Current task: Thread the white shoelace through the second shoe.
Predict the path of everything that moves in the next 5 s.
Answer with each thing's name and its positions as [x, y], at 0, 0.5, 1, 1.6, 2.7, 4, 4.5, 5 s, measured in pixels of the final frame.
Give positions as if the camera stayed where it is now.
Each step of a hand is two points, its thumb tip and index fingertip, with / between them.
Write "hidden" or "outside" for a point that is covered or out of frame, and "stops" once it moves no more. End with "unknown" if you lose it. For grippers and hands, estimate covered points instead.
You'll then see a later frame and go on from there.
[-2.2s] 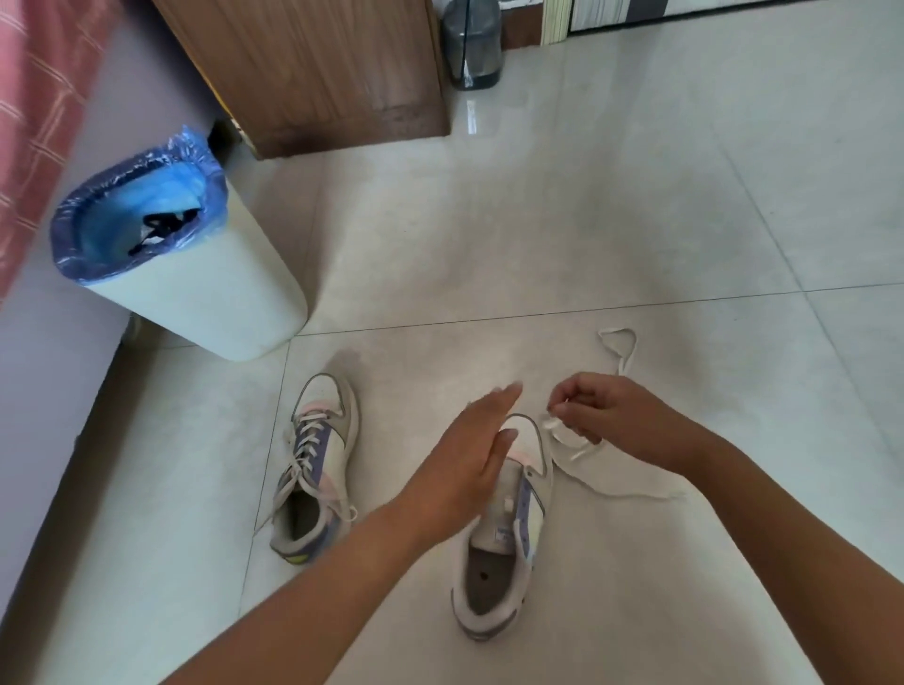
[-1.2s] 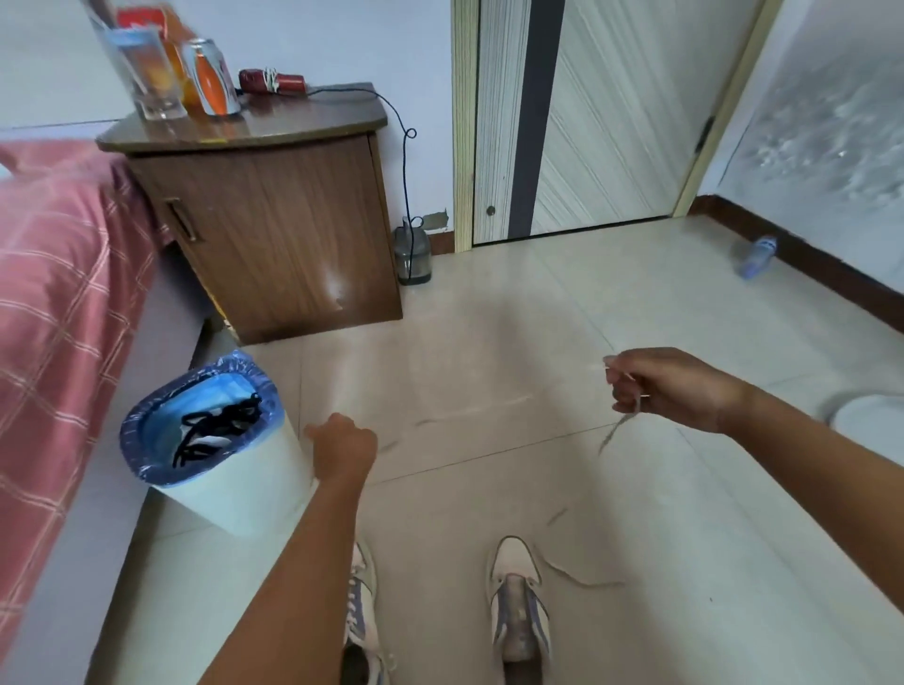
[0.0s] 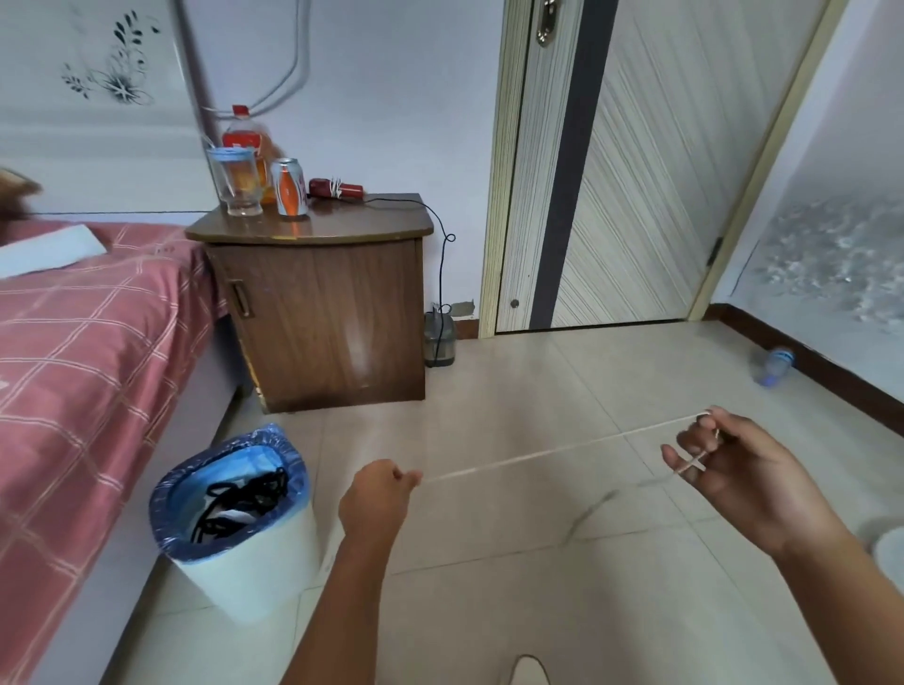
white shoelace: [593, 442] [530, 551] [555, 451] [516, 535] [557, 551] [533, 568] stops
white and purple sneaker: [528, 672] [528, 672] [528, 672] [528, 672] [528, 672] [528, 672] outside outside
left hand: [416, 468]/[403, 484] [555, 470]/[555, 492] [435, 437]/[437, 451] [518, 448]/[499, 419] [473, 560]/[478, 564] outside outside outside
right hand: [707, 410]/[715, 431] [566, 478]/[564, 500] [656, 458]/[659, 477] [565, 501]/[577, 509] [585, 518]/[584, 528] outside outside outside

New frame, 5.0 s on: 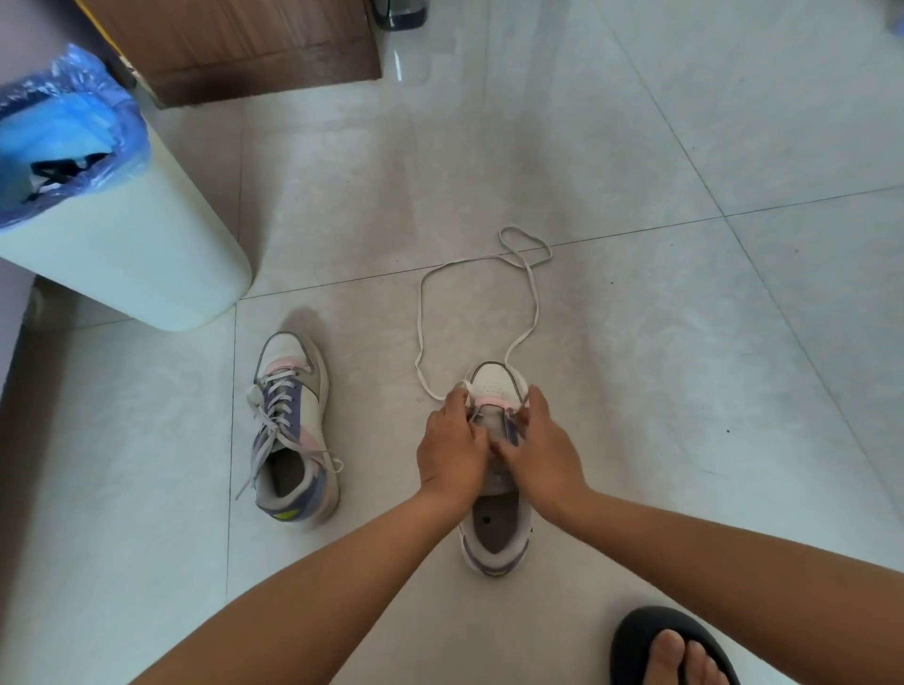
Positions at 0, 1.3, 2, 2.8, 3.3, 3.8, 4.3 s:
white and purple sneaker: [496, 470] [516, 456] [519, 458] [502, 415] [515, 412] stops
left hand: [472, 419]/[462, 380] [494, 407]/[484, 395] [503, 416]/[485, 388] [505, 411]/[469, 373] [503, 367]/[506, 357] [499, 360]/[514, 346] [503, 358]/[504, 341]
right hand: [492, 426]/[517, 389] [533, 418]/[528, 414] [509, 409]/[509, 398] [537, 410]/[535, 419] [519, 363]/[513, 368] [505, 358]/[503, 346] [501, 360]/[500, 348]

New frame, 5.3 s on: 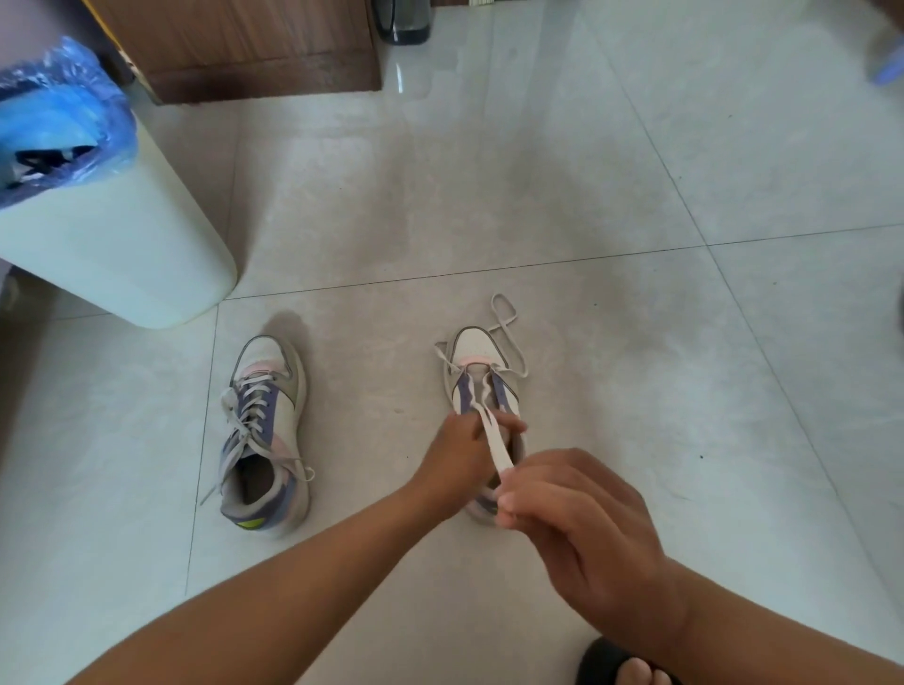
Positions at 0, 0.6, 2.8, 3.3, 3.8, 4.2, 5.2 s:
white shoelace: [494, 435] [513, 453] hidden [513, 488] [508, 428] [509, 399] [505, 438]
white and purple sneaker: [483, 410] [488, 391] [488, 391] [488, 391] [487, 383] [499, 388] [500, 426]
left hand: [486, 413]/[516, 422] [507, 502]/[495, 538] unknown
right hand: [512, 496]/[509, 491] [505, 395]/[480, 420] unknown

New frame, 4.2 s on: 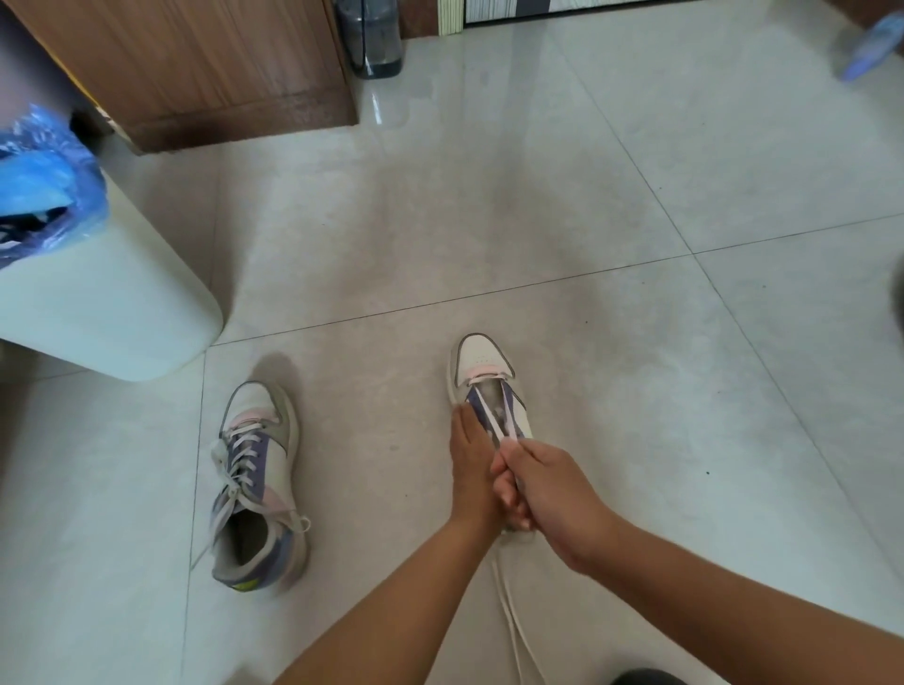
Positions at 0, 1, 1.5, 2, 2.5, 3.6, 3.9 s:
white shoelace: [501, 435] [502, 472] [500, 468] [499, 473] [500, 488] [479, 448] [464, 456]
white and purple sneaker: [492, 421] [496, 460] [488, 464] [488, 471] [488, 475] [495, 488] [495, 488]
left hand: [494, 419]/[481, 400] [479, 398]/[491, 399] [470, 398]/[470, 393] [456, 419]/[473, 383] [451, 471]/[474, 407] [395, 520]/[388, 520] [386, 513]/[396, 554]
right hand: [503, 440]/[493, 475] [501, 480]/[496, 518] [502, 474]/[494, 511] [502, 478]/[493, 513] [502, 498]/[492, 537] [666, 408]/[677, 422] [654, 390]/[663, 387]

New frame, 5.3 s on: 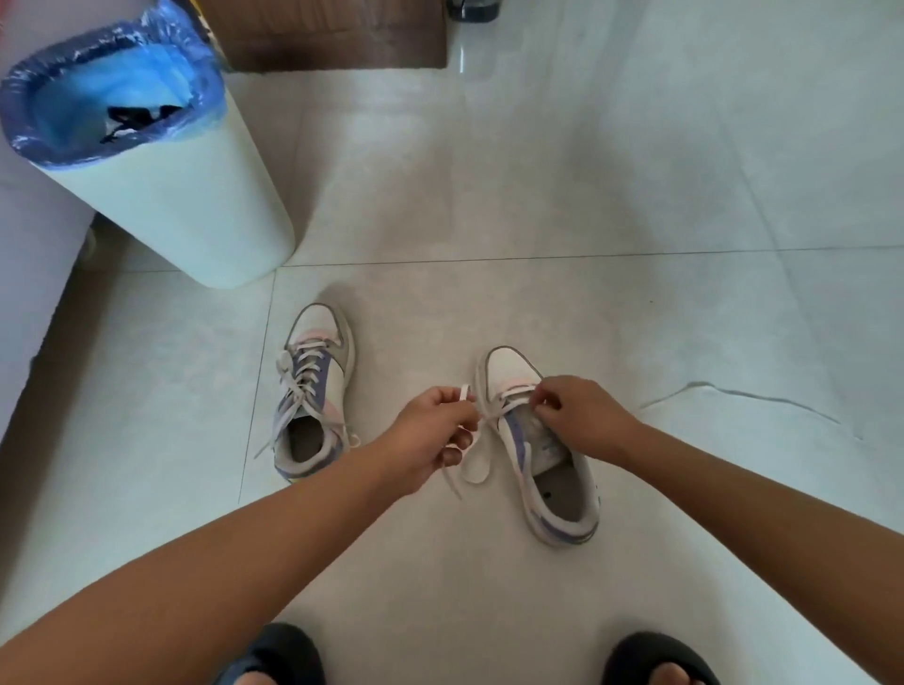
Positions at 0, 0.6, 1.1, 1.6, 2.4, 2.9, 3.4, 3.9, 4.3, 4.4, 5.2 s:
white shoelace: [486, 412] [498, 405] [498, 395] [505, 404] [492, 404] [505, 400] [500, 395] [562, 414] [556, 399] [552, 388] [532, 385]
white and purple sneaker: [540, 445] [545, 446] [545, 446] [545, 446] [537, 448] [537, 446] [532, 444] [538, 427] stops
left hand: [474, 419]/[475, 405] [489, 367]/[509, 369] [483, 365]/[505, 363] [518, 413]/[521, 417] [486, 408]/[485, 396] [501, 409]/[500, 406] [525, 425]/[500, 400] [511, 439]/[493, 437] [515, 442]/[501, 441] [515, 442]/[501, 441] [511, 346]/[514, 356]
right hand: [540, 404]/[529, 407] [504, 411]/[498, 421] [505, 403]/[508, 422] [500, 396]/[507, 407] [514, 412]/[512, 411] [513, 410]/[511, 406] [517, 406]/[518, 397] [801, 581]/[737, 545] [613, 444]/[612, 444] [559, 394]/[560, 387] [544, 394]/[548, 396]

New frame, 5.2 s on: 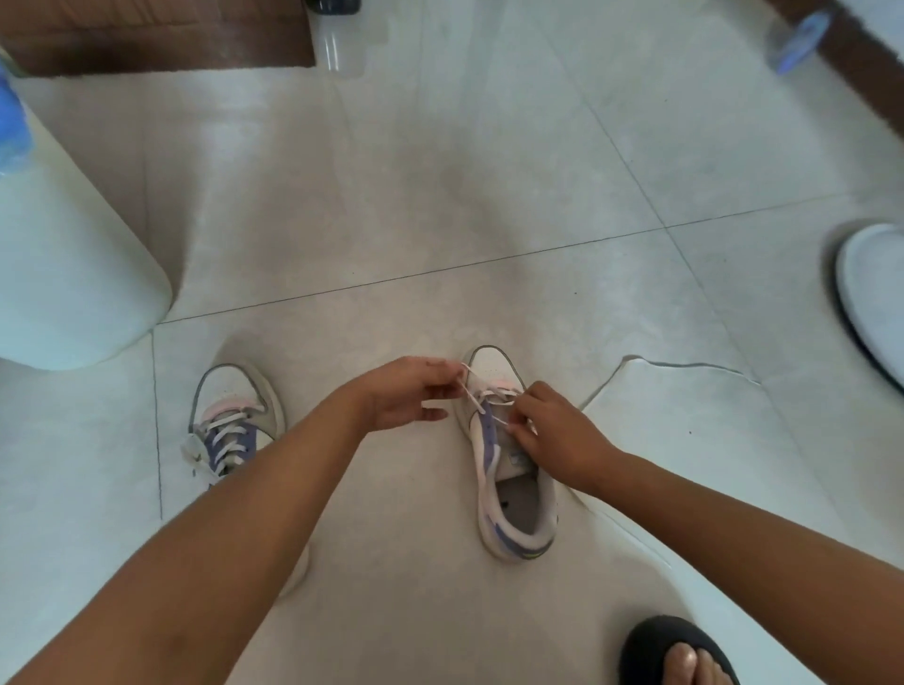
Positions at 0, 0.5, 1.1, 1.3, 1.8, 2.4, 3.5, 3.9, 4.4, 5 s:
white shoelace: [492, 407] [493, 402] [503, 449] [499, 448] [499, 402] [497, 405] [474, 390] [459, 398] [450, 406] [454, 411]
white and purple sneaker: [507, 452] [504, 450] [509, 439] [505, 440] [497, 439] [477, 442] [438, 449] [438, 448] [449, 457] [456, 469]
left hand: [462, 371]/[469, 382] [509, 457]/[483, 449] [488, 437]/[470, 434] [488, 438]/[462, 433] [476, 443]/[449, 437] [462, 447]/[444, 444] [411, 448]/[385, 461] [410, 445]/[387, 455] [437, 470]/[405, 482] [461, 386]/[460, 404]
right hand: [507, 415]/[509, 414] [508, 419]/[512, 415] [559, 640]/[551, 612] [513, 541]/[527, 538] [500, 401]/[512, 405] [535, 415]/[538, 410] [740, 333]/[731, 332] [778, 370]/[769, 375] [486, 405]/[469, 381] [485, 379]/[491, 409]

